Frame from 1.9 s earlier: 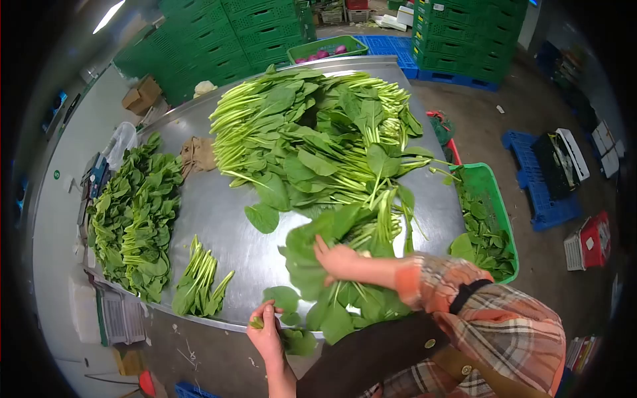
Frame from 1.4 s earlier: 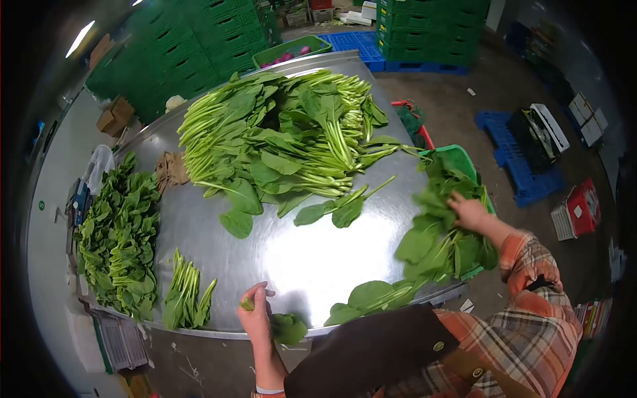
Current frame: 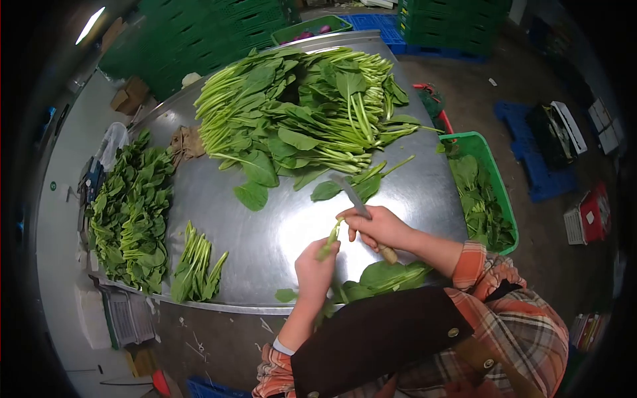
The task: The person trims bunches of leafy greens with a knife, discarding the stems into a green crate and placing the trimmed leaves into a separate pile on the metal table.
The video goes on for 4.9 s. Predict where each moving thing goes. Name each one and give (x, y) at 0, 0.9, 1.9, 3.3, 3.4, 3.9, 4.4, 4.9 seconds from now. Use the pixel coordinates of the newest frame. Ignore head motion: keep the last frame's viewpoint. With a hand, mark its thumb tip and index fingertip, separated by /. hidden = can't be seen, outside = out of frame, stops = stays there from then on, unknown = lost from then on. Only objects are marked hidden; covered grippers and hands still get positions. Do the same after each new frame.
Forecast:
knife with wooden handle: (360, 211) hidden (345, 227) (340, 288) (371, 282) (383, 264) (395, 244) (424, 188)
small bunch of trimmed greens: (324, 261) (296, 268) (316, 259) (233, 354) (235, 354) (186, 266) (197, 263) (197, 263)
leafy green stalk: (355, 104) (357, 102) (339, 265) hidden hidden hidden hidden hidden
few loose leaves with stems: (386, 279) (386, 279) (386, 279) (416, 265) (436, 263) (409, 272) stops
left hand: (337, 247)/(331, 241) (308, 251)/(306, 247) (329, 244)/(329, 242) (184, 352)/(180, 332) (186, 346)/(183, 328) (191, 257)/(171, 249) (307, 289)/(293, 285) (344, 270)/(343, 262)
right hand: (350, 226)/(344, 224) (371, 137)/(374, 137) (349, 233)/(336, 224) (356, 296)/(355, 287) (387, 289)/(385, 280) (442, 213)/(442, 210) (394, 261)/(395, 270) (409, 134)/(408, 119)

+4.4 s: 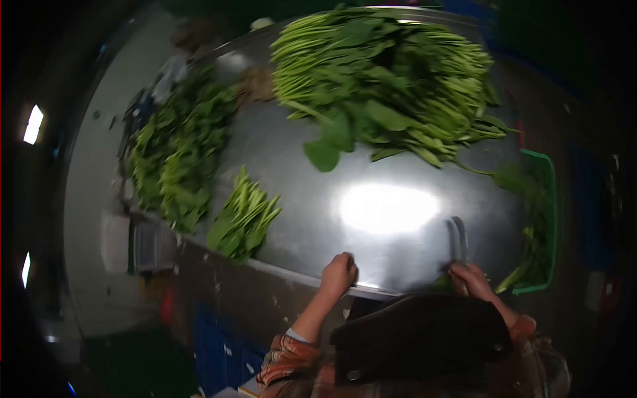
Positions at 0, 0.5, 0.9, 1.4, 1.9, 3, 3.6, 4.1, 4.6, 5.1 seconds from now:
knife with wooden handle: (459, 251) (500, 202) (522, 169) hidden hidden hidden hidden hidden hidden (529, 151)
slender leafy green stalk: (490, 127) (483, 132) (497, 157) (432, 221) (422, 233) hidden hidden hidden hidden hidden
large bundle of leafy greens: hidden (406, 119) (406, 119) (406, 119) (406, 119) (406, 119) (406, 119) (420, 101) (411, 148) (418, 184)
left hand: (357, 269)/(343, 261) (404, 262)/(404, 253) (399, 249)/(399, 244) (432, 237)/(429, 241) (434, 235)/(428, 238) (378, 237)/(378, 246) (415, 186)/(405, 181) (421, 104)/(431, 112) (419, 168)/(438, 165) (413, 246)/(414, 245)
right hand: (453, 267)/(451, 276) (497, 139)/(499, 124) (515, 189)/(517, 186) (471, 222)/(473, 200) (475, 214)/(478, 207) (473, 279)/(478, 275) (494, 101)/(497, 96) (459, 104)/(463, 89) (471, 172)/(469, 146) (520, 153)/(520, 151)

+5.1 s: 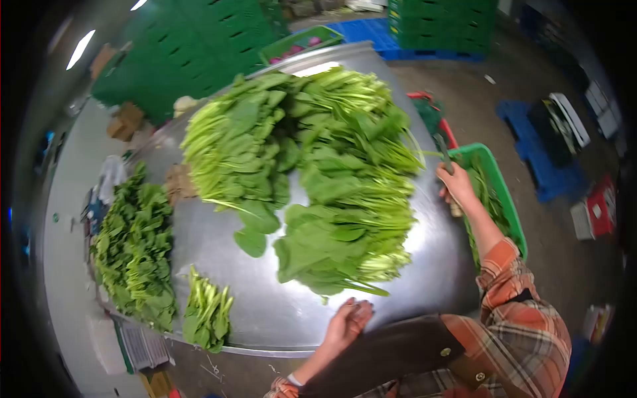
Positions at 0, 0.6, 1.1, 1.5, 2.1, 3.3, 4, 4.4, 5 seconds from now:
knife with wooden handle: (447, 164) (427, 204) (408, 241) (370, 292) (395, 270) hidden hidden (409, 228) (369, 281)
large bundle of leafy greens: (340, 244) (346, 227) (339, 240) stops
leafy green stalk: hidden hidden (358, 256) (357, 311) (301, 344) (333, 342) (313, 311) (306, 329) (335, 321)
leafy green stalk: hidden hidden hidden hidden hidden hidden (358, 250) (344, 245) (354, 322)
left hand: (352, 302)/(356, 299) (351, 242)/(366, 242) (377, 322)/(375, 310) (367, 310)/(365, 308) (336, 312)/(340, 304) (344, 317)/(350, 311) (320, 306)/(321, 295) (316, 313)/(315, 296) (350, 311)/(347, 305)
right hand: (437, 172)/(438, 167) (420, 215)/(418, 206) (405, 262)/(404, 251) (378, 302)/(367, 292) (391, 293)/(392, 283) (360, 313)/(348, 305) (393, 262)/(398, 253) (393, 243)/(395, 244) (367, 305)/(359, 293)

